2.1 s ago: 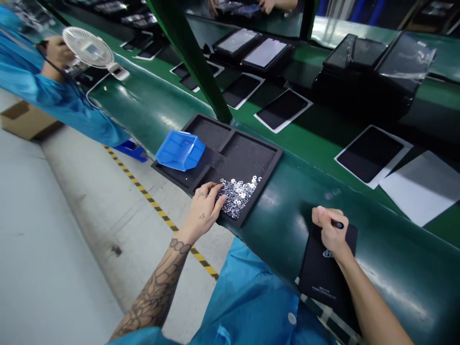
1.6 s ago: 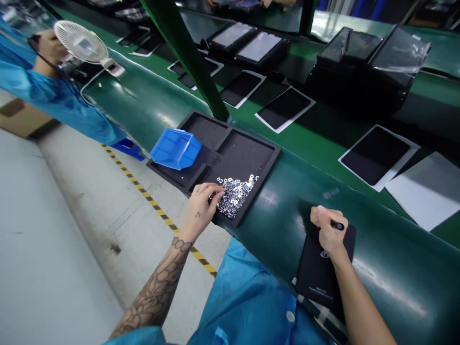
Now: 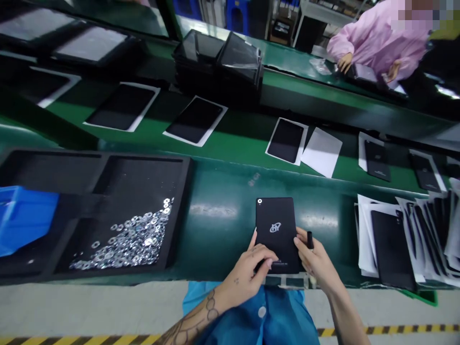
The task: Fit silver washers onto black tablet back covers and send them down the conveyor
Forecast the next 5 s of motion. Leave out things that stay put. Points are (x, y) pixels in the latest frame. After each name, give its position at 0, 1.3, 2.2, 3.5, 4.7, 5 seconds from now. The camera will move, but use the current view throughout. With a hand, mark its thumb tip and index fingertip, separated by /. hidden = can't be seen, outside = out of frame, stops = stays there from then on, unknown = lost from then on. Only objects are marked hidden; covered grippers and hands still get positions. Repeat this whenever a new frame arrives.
black pen-like tool with cream tip: (310, 247) (285, 135) (286, 187) (308, 187) (301, 191) (269, 183)
black tablet back cover: (277, 235) (350, 161) stops
black tablet back cover: (285, 140) (270, 136) (274, 223) stops
small silver washer: hidden hidden (240, 214) (265, 193) (257, 196) (254, 196)
left hand: (269, 259)/(276, 263) (222, 256)/(229, 253) (242, 211)/(239, 210) (257, 195)/(257, 194) (257, 191)/(262, 187) (222, 181)/(223, 181)
right hand: (292, 239)/(288, 229) (281, 139)/(284, 133) (275, 187)/(271, 188) (309, 170)/(301, 175) (301, 174)/(301, 195) (263, 167)/(273, 188)

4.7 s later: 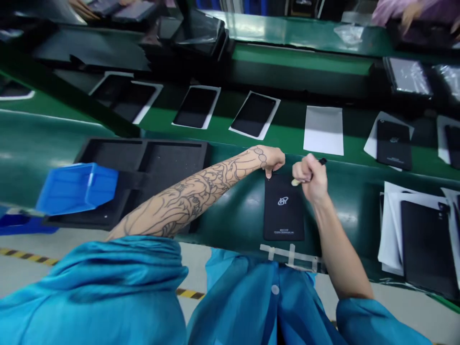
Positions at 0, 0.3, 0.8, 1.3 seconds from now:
black pen-like tool with cream tip: (309, 172) (276, 164) (271, 169) (274, 171)
left hand: (269, 176)/(273, 171) (233, 162)/(235, 163) (177, 201)/(178, 185) (187, 194)/(192, 174)
right hand: (309, 153)/(311, 177) (269, 146)/(282, 170) (256, 160)/(271, 178) (259, 166)/(270, 181)

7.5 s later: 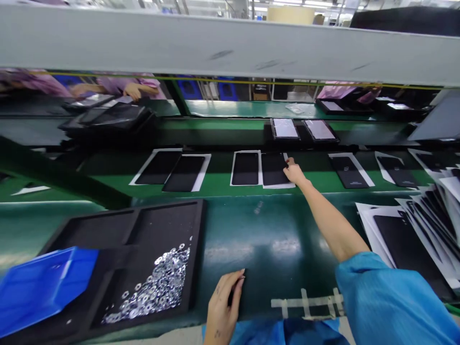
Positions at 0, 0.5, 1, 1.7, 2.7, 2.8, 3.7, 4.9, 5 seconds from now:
black pen-like tool with cream tip: (289, 163) (301, 234) (307, 211) (312, 207) (307, 204) (297, 205) hidden (272, 217) (272, 217)
black tablet back cover: (275, 169) (299, 229) (286, 255) stops
small silver washer: (244, 276) (239, 264) (260, 229) (272, 222) hidden hidden hidden hidden hidden
left hand: (239, 284)/(244, 277) (239, 265)/(241, 265) (260, 229)/(260, 230) (268, 223)/(266, 225) (266, 225)/(263, 213) (267, 225)/(262, 214) (148, 281)/(146, 268) (159, 273)/(156, 278) (160, 272)/(155, 278)
right hand: (286, 168)/(286, 162) (283, 241)/(289, 240) (305, 191)/(302, 195) (309, 192)/(306, 196) (301, 192)/(307, 210) (293, 195)/(299, 214) unknown

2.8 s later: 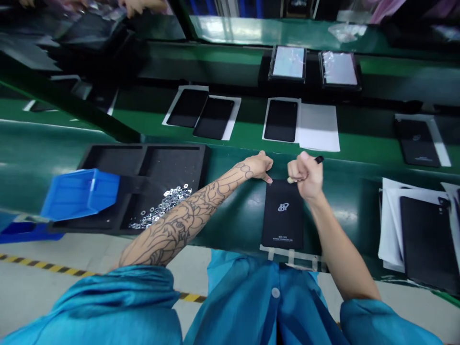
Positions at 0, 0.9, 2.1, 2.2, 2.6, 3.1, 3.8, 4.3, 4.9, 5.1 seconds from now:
black pen-like tool with cream tip: (306, 170) hidden (274, 178) (275, 177) (275, 178) (318, 188) (380, 190) (349, 135) (333, 115) (359, 120)
black tablet back cover: (283, 214) (283, 214) (283, 214) (283, 214) (283, 214) (283, 214) (349, 158) (361, 128) (377, 135) (377, 135)
black tablet back cover: (281, 120) (281, 120) (281, 120) (281, 120) (281, 120) (281, 120) (281, 120) (281, 120) (308, 122) (325, 127)
small silver washer: hidden hidden hidden hidden hidden (266, 182) (341, 114) hidden hidden hidden
small silver washer: hidden hidden (166, 205) (167, 205) (159, 207) (235, 211) (264, 221) (270, 222) (269, 228) (266, 226)
left hand: (270, 185)/(266, 174) (157, 209)/(157, 198) (166, 204)/(165, 208) (166, 204)/(164, 208) (158, 206)/(154, 210) (226, 215)/(229, 210) (260, 218)/(264, 218) (265, 227)/(271, 227) (265, 228)/(271, 228) (261, 224)/(266, 226)

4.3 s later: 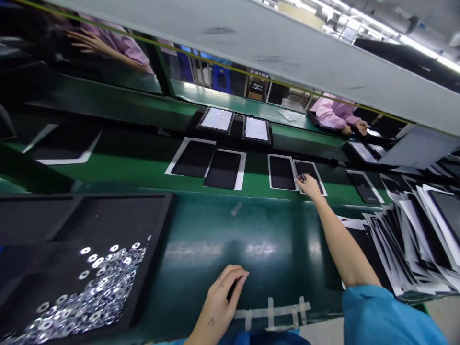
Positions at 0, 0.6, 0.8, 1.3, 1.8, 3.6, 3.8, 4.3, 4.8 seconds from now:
black pen-like tool with cream tip: (302, 179) (290, 166) (306, 174) (238, 261) (257, 232) (243, 220) (237, 222) (235, 225) (230, 227)
black tablet back cover: (308, 176) (319, 183) stops
black tablet back cover: (282, 172) (274, 171) (288, 180) (254, 253) (251, 264) stops
small silver washer: (247, 274) (246, 282) (243, 280) (222, 237) (230, 232) (230, 233) (230, 233) hidden hidden
left hand: (242, 281)/(248, 279) (242, 283)/(249, 281) (238, 279)/(243, 281) (222, 237)/(221, 238) (229, 233)/(229, 234) (226, 223)/(224, 219) (163, 235)/(160, 237) (82, 287)/(71, 269) (85, 254)/(89, 249)
right hand: (298, 181)/(300, 179) (287, 170)/(286, 167) (296, 178)/(295, 182) (232, 266)/(233, 254) (244, 249)/(251, 224) (232, 212)/(231, 214) (240, 207)/(243, 226) (230, 212)/(239, 230) (227, 218)/(241, 232)

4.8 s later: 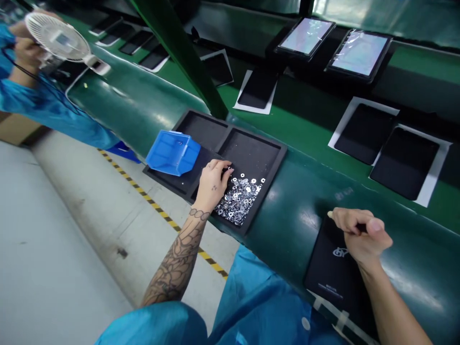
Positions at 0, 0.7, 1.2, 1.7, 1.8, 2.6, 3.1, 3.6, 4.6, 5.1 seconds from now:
black pen-like tool with cream tip: (354, 224) (356, 223) (413, 315) outside outside outside outside (427, 253) (410, 243) (419, 253)
black tablet back cover: (340, 262) (340, 262) (340, 261) outside outside outside stops
black tablet back cover: (404, 163) (404, 163) (404, 163) (404, 163) (404, 163) (458, 186) (411, 298) (343, 260) stops
small silver washer: hidden hidden (326, 214) (443, 198) outside hidden hidden hidden hidden hidden
small silver washer: (231, 168) (281, 193) (306, 217) (330, 240) (308, 230) (289, 237) (293, 234) (322, 221) (332, 214) hidden
left hand: (231, 169)/(231, 166) (277, 194)/(276, 197) (327, 284)/(327, 291) (331, 245)/(321, 237) (307, 233)/(299, 227) (285, 239)/(287, 237) (292, 234)/(290, 234) (325, 223)/(319, 222) (333, 215)/(329, 213) (330, 215)/(340, 204)
right hand: (366, 219)/(359, 236) (369, 219)/(355, 234) (404, 298)/(389, 279) outside outside outside (400, 294)/(404, 310) outside/(446, 222) (455, 217)/(425, 219) outside/(442, 245)

